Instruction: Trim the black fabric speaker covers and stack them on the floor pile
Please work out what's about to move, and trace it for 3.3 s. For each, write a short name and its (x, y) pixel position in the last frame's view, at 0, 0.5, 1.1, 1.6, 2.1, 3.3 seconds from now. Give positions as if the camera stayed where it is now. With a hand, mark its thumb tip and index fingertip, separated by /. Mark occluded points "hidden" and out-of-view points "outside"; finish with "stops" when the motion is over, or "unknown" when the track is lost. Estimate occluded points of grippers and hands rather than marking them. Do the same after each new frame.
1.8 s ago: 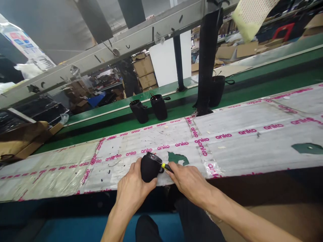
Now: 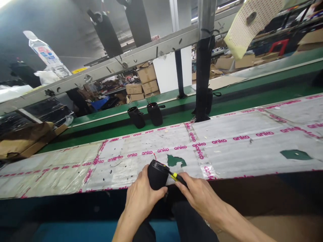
black fabric-covered speaker: (157, 175) (166, 180) (104, 153) stops
yellow and black utility knife: (175, 176) (180, 183) (153, 141) (126, 116) (152, 129) (169, 165)
black fabric-covered speaker: (136, 118) (136, 118) (136, 118) (136, 122) (151, 149) (157, 165)
left hand: (163, 187)/(150, 164) (167, 191)/(153, 168) (112, 148)/(93, 149) (117, 154)/(99, 155) (112, 167)/(97, 160) (161, 170)/(150, 153)
right hand: (179, 182)/(178, 182) (184, 189)/(181, 183) (153, 146)/(155, 146) (128, 120)/(128, 117) (146, 140)/(149, 136) (172, 169)/(172, 169)

